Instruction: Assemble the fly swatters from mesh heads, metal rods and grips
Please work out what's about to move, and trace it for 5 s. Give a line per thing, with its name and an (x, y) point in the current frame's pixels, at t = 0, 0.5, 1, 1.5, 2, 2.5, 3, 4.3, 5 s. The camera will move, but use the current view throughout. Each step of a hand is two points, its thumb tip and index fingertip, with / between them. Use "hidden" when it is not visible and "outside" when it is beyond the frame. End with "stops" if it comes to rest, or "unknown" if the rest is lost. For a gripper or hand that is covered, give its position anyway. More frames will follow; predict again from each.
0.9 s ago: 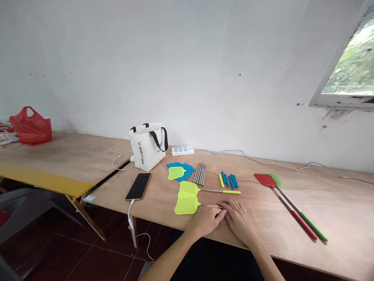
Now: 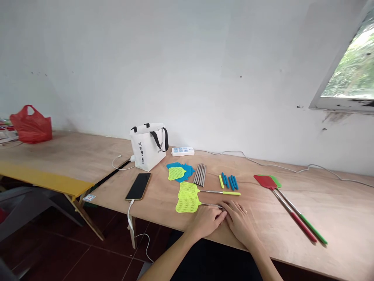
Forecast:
yellow-green fly swatter: (207, 191) (207, 191) (208, 193) (220, 190) (214, 196) (208, 193) (215, 186) (215, 196) (211, 201)
left hand: (225, 212)/(222, 224) (225, 212)/(222, 225) (225, 213)/(223, 224) (224, 207)/(224, 214) (212, 192)/(218, 195) (199, 184)/(206, 193) (169, 169)/(176, 175) (206, 187)/(217, 193) (218, 198)/(225, 199)
right hand: (227, 212)/(218, 204) (221, 193)/(217, 190) (222, 194)/(220, 196) (234, 203)/(230, 199) (228, 206)/(222, 199) (230, 205)/(226, 207) (273, 209)/(269, 204) (243, 203)/(241, 202) (229, 208)/(224, 204)

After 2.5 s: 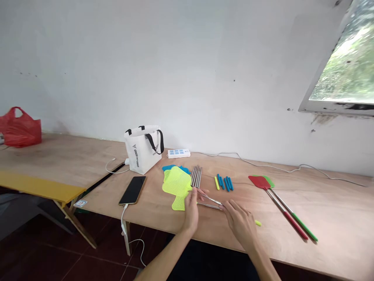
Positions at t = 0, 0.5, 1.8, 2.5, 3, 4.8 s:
yellow-green fly swatter: (203, 195) (210, 188) (210, 197) (207, 203) stops
left hand: (194, 186)/(201, 195) (164, 172)/(171, 177) (201, 189)/(213, 194) (214, 199)/(221, 200) (204, 193)/(211, 200) (210, 197)/(220, 201)
right hand: (225, 206)/(222, 208) (267, 208)/(263, 204) (238, 204)/(236, 203) (225, 209)/(220, 206) (228, 207)/(225, 207) (221, 210)/(218, 210)

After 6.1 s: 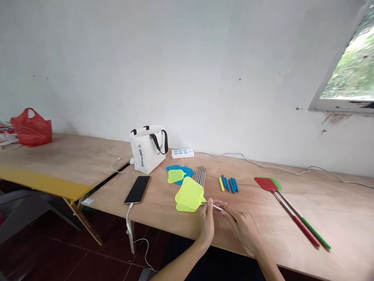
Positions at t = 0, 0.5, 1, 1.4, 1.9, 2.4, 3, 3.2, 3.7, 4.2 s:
yellow-green fly swatter: (187, 209) (187, 209) (187, 209) (187, 209) (187, 209) (187, 209) (187, 209) (187, 209) (207, 207) (208, 208)
left hand: (211, 197)/(222, 203) (211, 197)/(222, 202) (232, 218)/(229, 240) (235, 226)/(233, 245) (227, 215)/(225, 232) stops
right hand: (224, 212)/(219, 212) (226, 213)/(223, 210) (229, 216)/(224, 217) (224, 214)/(219, 214) (226, 216)/(215, 207) (227, 217)/(215, 207) (229, 217)/(217, 205) (229, 216)/(218, 205) (230, 215)/(220, 209) (228, 214)/(224, 214)

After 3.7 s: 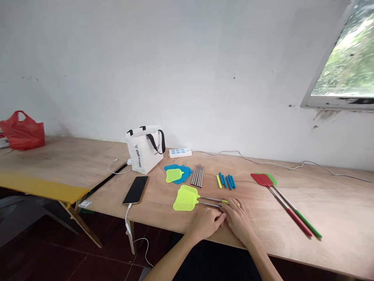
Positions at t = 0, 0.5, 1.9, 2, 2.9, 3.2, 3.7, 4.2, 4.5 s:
left hand: (225, 214)/(224, 229) (226, 214)/(223, 228) (221, 210)/(217, 223) stops
right hand: (227, 212)/(218, 207) (226, 211)/(221, 211) (222, 211)/(221, 215) stops

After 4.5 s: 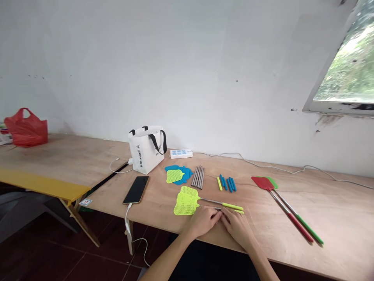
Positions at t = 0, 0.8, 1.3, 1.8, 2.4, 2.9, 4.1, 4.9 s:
yellow-green fly swatter: (205, 205) (205, 205) (205, 205) (206, 205) (244, 185) (269, 199) stops
yellow-green fly swatter: (207, 200) (207, 200) (207, 199) (208, 203) (246, 185) (277, 198) (273, 197) (273, 199)
right hand: (223, 213)/(222, 219) (223, 212)/(222, 218) (223, 213)/(218, 208) (224, 212)/(218, 212) (255, 201)/(251, 200) (279, 211)/(277, 207) (280, 211)/(280, 214) (223, 214)/(220, 204)

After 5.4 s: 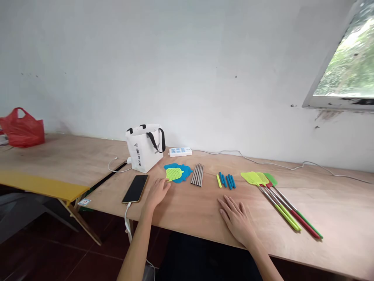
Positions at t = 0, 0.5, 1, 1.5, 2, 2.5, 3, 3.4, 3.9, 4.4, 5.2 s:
yellow-green mesh head: (174, 173) (176, 176) (182, 188) (183, 189) (183, 188) (183, 187) (182, 188) (180, 187) (179, 186) (173, 188) (173, 188)
blue mesh head: (180, 180) (185, 179) (186, 186) (190, 190) (189, 188) (189, 189) (187, 188) (185, 187) stops
pair of metal rods: (201, 176) (201, 176) (201, 176) (201, 176) (201, 176) (201, 176) (203, 179) (213, 201) (207, 205) (199, 200) (201, 201)
yellow-green grip: (219, 181) (219, 181) (219, 181) (219, 181) (219, 181) (219, 181) (219, 181) (219, 181) (219, 181) (219, 181) (220, 191)
blue grip: (221, 178) (221, 178) (221, 178) (221, 178) (221, 178) (221, 178) (221, 178) (221, 178) (221, 178) (221, 178) (225, 188)
left hand: (171, 183)/(171, 181) (183, 191)/(182, 184) (188, 199)/(187, 195) (189, 195)/(187, 186) (189, 193)/(183, 181) (187, 193)/(185, 177) (186, 191)/(185, 183) (185, 191)/(183, 182) (184, 189)/(180, 181) (208, 203)/(212, 199) (210, 204)/(214, 201)
right hand: (222, 211)/(218, 200) (221, 211)/(218, 200) (222, 211)/(219, 200) (216, 215)/(212, 204) (203, 205)/(202, 193) (199, 193)/(201, 184) (202, 195)/(202, 187) (221, 230)/(215, 217) (225, 216)/(215, 209) (215, 198)/(210, 194) (228, 203)/(222, 195)

